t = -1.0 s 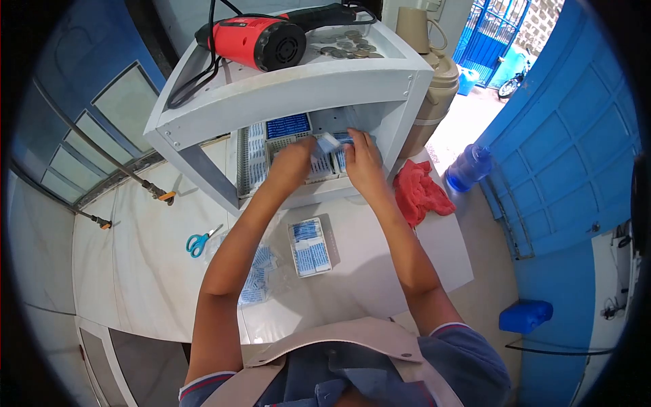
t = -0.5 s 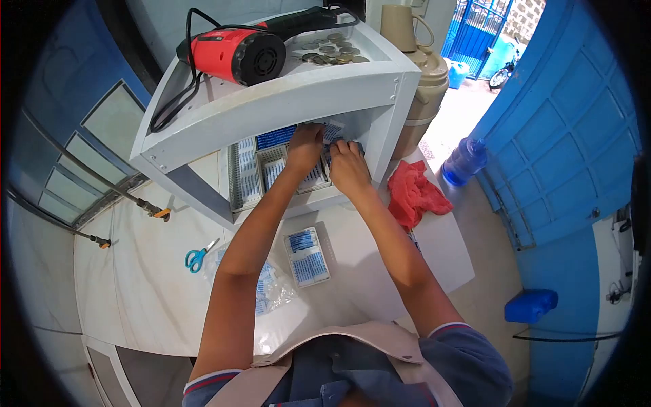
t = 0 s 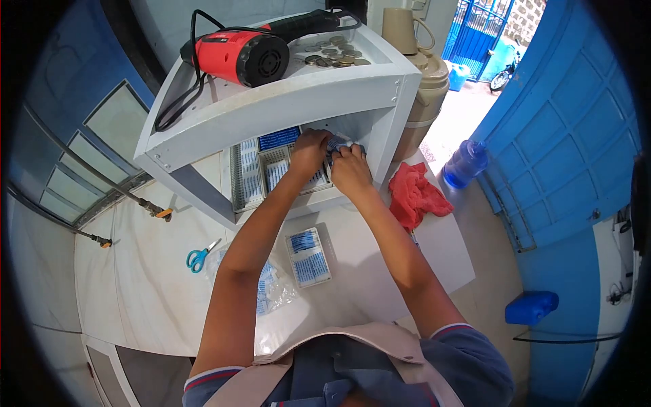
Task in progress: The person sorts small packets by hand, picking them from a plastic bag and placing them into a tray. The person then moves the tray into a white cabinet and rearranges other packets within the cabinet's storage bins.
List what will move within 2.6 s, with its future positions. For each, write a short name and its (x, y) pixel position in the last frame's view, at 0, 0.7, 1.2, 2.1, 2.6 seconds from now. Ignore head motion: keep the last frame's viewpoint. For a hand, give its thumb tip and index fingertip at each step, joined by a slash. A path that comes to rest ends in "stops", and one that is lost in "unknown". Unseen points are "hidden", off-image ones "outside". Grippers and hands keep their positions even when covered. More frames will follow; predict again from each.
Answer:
white rectangular tray of packets: (308, 256) (308, 256) (308, 256) (308, 256) (308, 222)
left hand: (329, 139)/(330, 135) (336, 151)/(338, 147) (326, 152)/(330, 148) (281, 170)/(280, 150) (218, 285)/(222, 275)
right hand: (336, 164)/(337, 158) (341, 158)/(347, 142) (342, 148)/(340, 147) (327, 224)/(331, 206) (330, 222)/(335, 216)

